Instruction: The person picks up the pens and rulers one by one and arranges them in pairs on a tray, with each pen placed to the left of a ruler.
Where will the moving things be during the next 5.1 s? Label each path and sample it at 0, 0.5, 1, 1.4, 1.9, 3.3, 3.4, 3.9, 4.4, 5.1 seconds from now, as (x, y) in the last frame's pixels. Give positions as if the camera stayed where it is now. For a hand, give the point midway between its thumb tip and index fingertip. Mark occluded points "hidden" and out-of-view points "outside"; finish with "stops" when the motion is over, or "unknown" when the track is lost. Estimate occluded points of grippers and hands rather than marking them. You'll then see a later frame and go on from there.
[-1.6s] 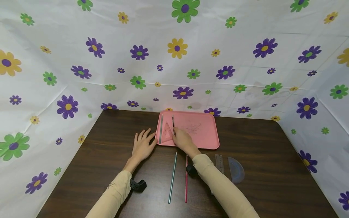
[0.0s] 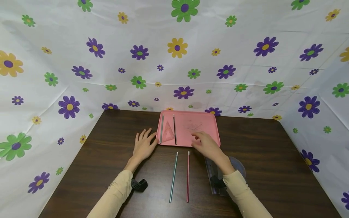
narrow clear ruler: (210, 174) (210, 174) (210, 174) (213, 173) (211, 172) (206, 165) (206, 163) (203, 158) (201, 154) (196, 145)
right hand: (194, 139) (206, 150) (209, 164) (209, 165) (208, 164) (206, 156) (206, 155) (206, 149) (204, 145) (201, 136)

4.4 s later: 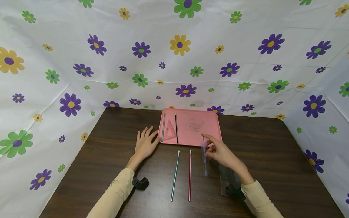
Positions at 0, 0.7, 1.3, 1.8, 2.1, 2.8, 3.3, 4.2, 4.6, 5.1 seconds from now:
narrow clear ruler: (205, 156) (200, 146) (196, 135) (194, 128) (191, 126) (187, 129) (186, 130) stops
right hand: (206, 144) (203, 135) (200, 125) (198, 117) (195, 117) (189, 122) (186, 126) (184, 129) stops

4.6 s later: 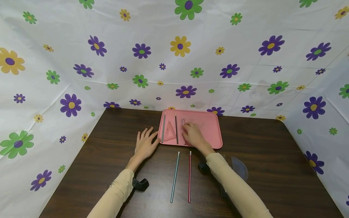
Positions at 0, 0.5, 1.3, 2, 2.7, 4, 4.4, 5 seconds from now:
teal pencil: (175, 177) (175, 177) (175, 177) (175, 177) (175, 177) (176, 178) (177, 177) (179, 168)
right hand: (184, 130) (185, 131) (181, 141) (179, 153) (177, 159) (177, 161) (178, 160) (179, 152)

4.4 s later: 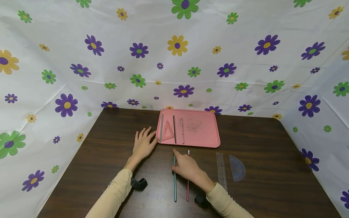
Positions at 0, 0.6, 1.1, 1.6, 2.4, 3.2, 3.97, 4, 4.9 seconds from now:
teal pencil: (175, 176) (177, 167) (179, 160) (183, 154) (188, 142) (190, 134) (189, 131) stops
right hand: (176, 159) (177, 151) (180, 146) (184, 140) (190, 132) (191, 125) stops

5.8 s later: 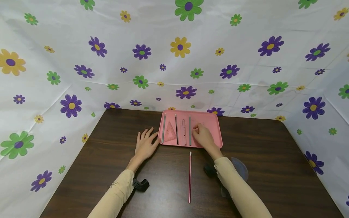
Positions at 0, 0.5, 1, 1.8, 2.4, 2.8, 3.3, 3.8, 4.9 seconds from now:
wide clear ruler: (224, 191) (224, 191) (224, 191) (224, 191) (224, 191) (226, 175) (225, 175) (221, 175) (217, 166)
right hand: (195, 130) (198, 134) (203, 140) (218, 156) (222, 169) (222, 171) (222, 169) (220, 163) (219, 152)

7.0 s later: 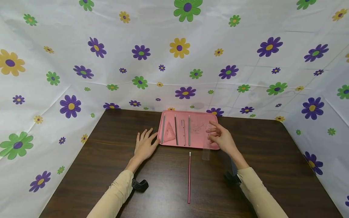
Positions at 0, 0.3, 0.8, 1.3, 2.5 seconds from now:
wide clear ruler: (207, 142) (204, 137) (200, 131) (197, 131) (197, 133)
right hand: (212, 128) (209, 124) (205, 118) (201, 123) (198, 129)

